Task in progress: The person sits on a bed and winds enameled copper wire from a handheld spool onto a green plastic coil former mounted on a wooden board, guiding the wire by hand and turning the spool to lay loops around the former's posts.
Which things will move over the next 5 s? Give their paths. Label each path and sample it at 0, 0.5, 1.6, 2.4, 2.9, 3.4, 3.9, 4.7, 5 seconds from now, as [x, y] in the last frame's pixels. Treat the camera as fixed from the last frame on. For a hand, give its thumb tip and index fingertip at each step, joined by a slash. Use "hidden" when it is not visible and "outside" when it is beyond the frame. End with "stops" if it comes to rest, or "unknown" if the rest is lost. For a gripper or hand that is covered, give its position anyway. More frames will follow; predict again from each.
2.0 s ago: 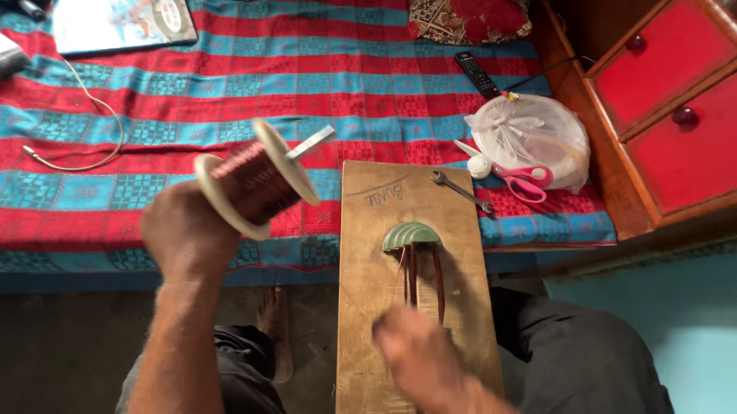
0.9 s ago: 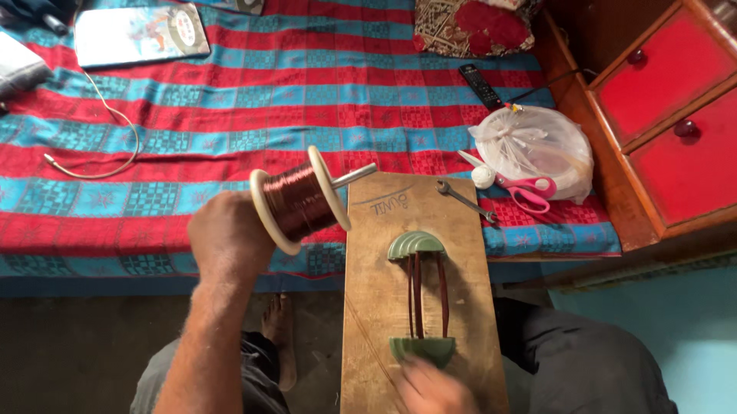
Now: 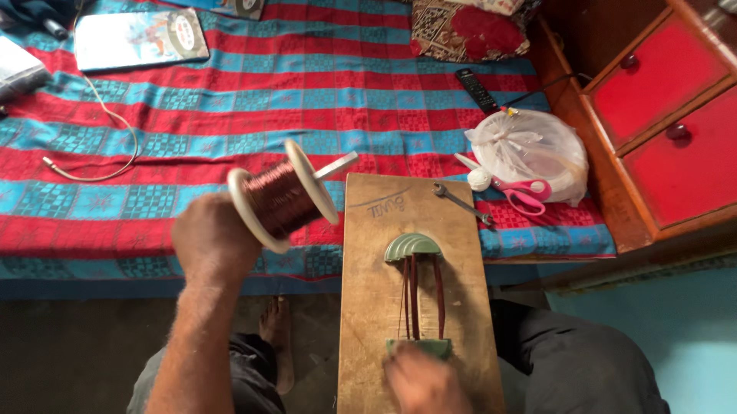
spool of copper wire on a metal rod: [282, 197] [267, 177] [276, 178] [290, 187] [249, 171] [292, 189] [244, 170] [266, 174] [254, 183]
left hand: [275, 231]/[247, 217] [270, 202]/[236, 192] [272, 205]/[244, 185] [281, 218]/[254, 203] [252, 195]/[217, 174] [280, 216]/[257, 205] [246, 187]/[213, 187] [264, 200]/[233, 187] [251, 213]/[215, 206]
right hand: [400, 371]/[395, 361] [435, 240]/[445, 252] [420, 229]/[428, 227] [454, 365]/[455, 362] [394, 253]/[392, 256] [450, 362]/[455, 365] [383, 271]/[382, 270] [416, 228]/[426, 226] [393, 345]/[389, 341]

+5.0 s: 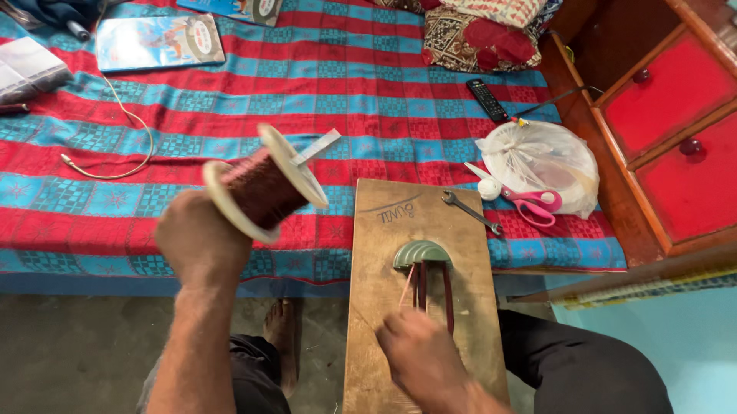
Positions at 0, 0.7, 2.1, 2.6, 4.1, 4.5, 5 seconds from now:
spool of copper wire on a metal rod: [265, 185] [283, 182] [312, 205] [281, 180] [307, 195] [315, 208] [324, 217]
left hand: [261, 216]/[226, 207] [283, 213]/[244, 205] [296, 237]/[277, 215] [279, 212]/[244, 203] [295, 223]/[273, 217] [304, 239]/[283, 229] [313, 243]/[297, 232]
right hand: [398, 353]/[394, 349] [412, 234]/[419, 234] [413, 397]/[412, 387] [418, 237]/[432, 239] [420, 238]/[430, 237] [396, 239]/[402, 238] [380, 237]/[373, 219]

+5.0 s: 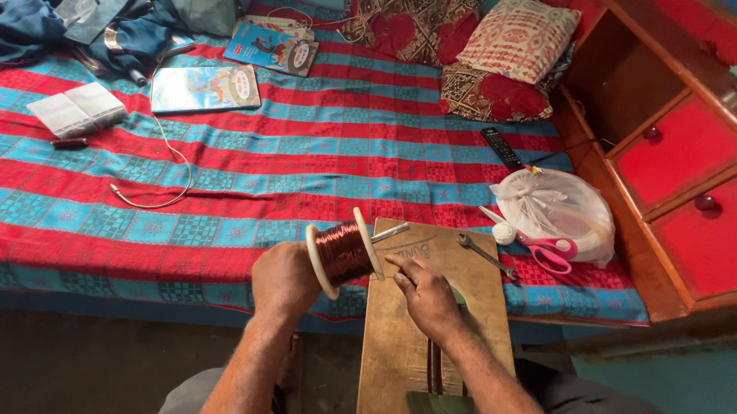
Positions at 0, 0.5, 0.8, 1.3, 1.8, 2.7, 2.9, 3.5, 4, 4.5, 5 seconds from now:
spool of copper wire on a metal rod: [343, 253] [351, 260] [352, 260] [357, 259] [321, 233] [333, 234] [337, 235] [344, 244] [339, 242] [263, 211] [264, 208]
left hand: [331, 279]/[316, 267] [338, 272]/[331, 252] [335, 276]/[325, 263] [334, 278]/[322, 268] [324, 252]/[300, 254] [328, 251]/[309, 253] [336, 256]/[315, 256] [325, 253]/[319, 255] [332, 269]/[312, 254] [274, 232]/[243, 230] [275, 227]/[247, 233]
right hand: [396, 276]/[390, 257] [401, 290]/[414, 219] [414, 285]/[410, 249] [379, 214]/[369, 196] [342, 278]/[343, 217] [398, 237]/[397, 223] [387, 252]/[385, 238] [382, 235]/[388, 235] [423, 188]/[422, 196] [382, 227]/[386, 224] [424, 294]/[422, 282]

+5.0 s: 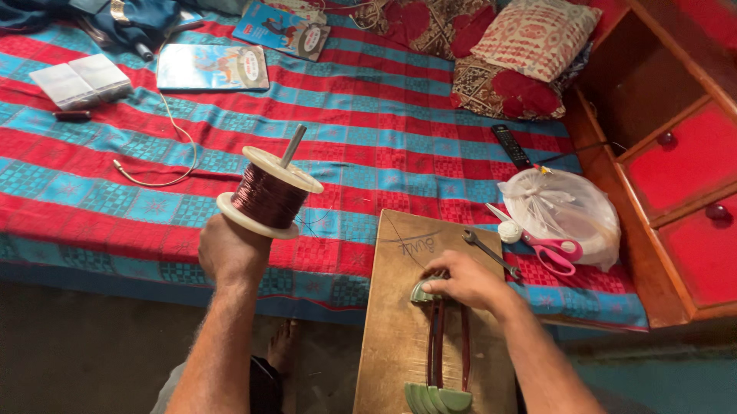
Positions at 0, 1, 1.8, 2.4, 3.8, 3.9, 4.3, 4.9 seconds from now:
spool of copper wire on a metal rod: [269, 193] [258, 189] [281, 197] [319, 209] [295, 204] [300, 204] [318, 212] [318, 211]
left hand: [280, 213]/[251, 218] [269, 211]/[242, 215] [288, 218]/[257, 207] [315, 231]/[291, 224] [299, 230]/[266, 230] [303, 229]/[271, 222] [311, 237]/[292, 231] [312, 234]/[293, 229]
right hand: [425, 288]/[424, 277] [455, 275]/[451, 278] [407, 381]/[401, 379] outside [393, 271]/[398, 261] [376, 261]/[378, 251] [344, 195]/[344, 186] [355, 173]/[360, 164]

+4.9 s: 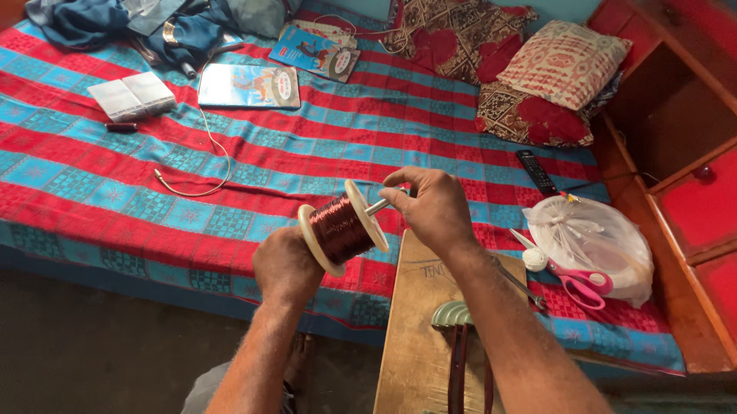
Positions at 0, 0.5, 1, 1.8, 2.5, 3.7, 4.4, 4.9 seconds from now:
spool of copper wire on a metal rod: [342, 228] [350, 231] [354, 232] [359, 237] [352, 222] [359, 224] [339, 213] [327, 210]
left hand: [335, 251]/[317, 244] [344, 254]/[319, 243] [336, 252]/[322, 246] [363, 260]/[339, 258] [353, 249]/[330, 245] [366, 252]/[344, 245] [351, 244]/[320, 237] [338, 234]/[304, 228]
right hand: [382, 193]/[388, 185] [396, 199]/[399, 176] [385, 211]/[380, 190] [358, 217]/[380, 167] [395, 221]/[386, 212] [389, 249]/[399, 199] [504, 254]/[506, 248] [484, 377]/[484, 375]

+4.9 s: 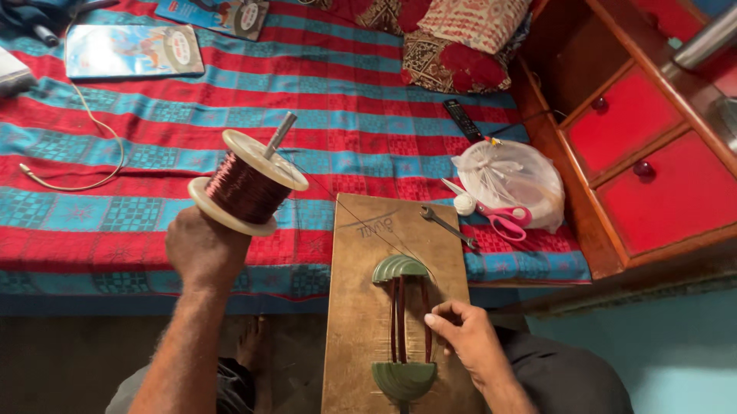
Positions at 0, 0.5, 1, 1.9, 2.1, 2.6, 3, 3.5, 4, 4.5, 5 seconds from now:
spool of copper wire on a metal rod: [249, 184] [239, 180] [205, 180] [252, 200] [264, 205] [212, 188] [135, 189] [208, 186] [272, 187] [217, 201] [281, 213]
left hand: [265, 209]/[226, 207] [254, 205]/[219, 212] [221, 199]/[188, 213] [246, 224]/[227, 216] [253, 228]/[239, 222] [218, 208]/[186, 214] [167, 205]/[129, 223] [220, 210]/[186, 218] [283, 213]/[248, 214] [208, 221]/[187, 218] [273, 244]/[258, 216]
right hand: [430, 318]/[431, 316] [443, 308]/[445, 317] [397, 252]/[400, 246] [358, 308]/[372, 308] [367, 245]/[372, 258] [408, 259]/[396, 271] [391, 299]/[385, 306] [375, 393]/[361, 393] [441, 356]/[446, 361] [450, 290]/[458, 296] [434, 258]/[436, 264]

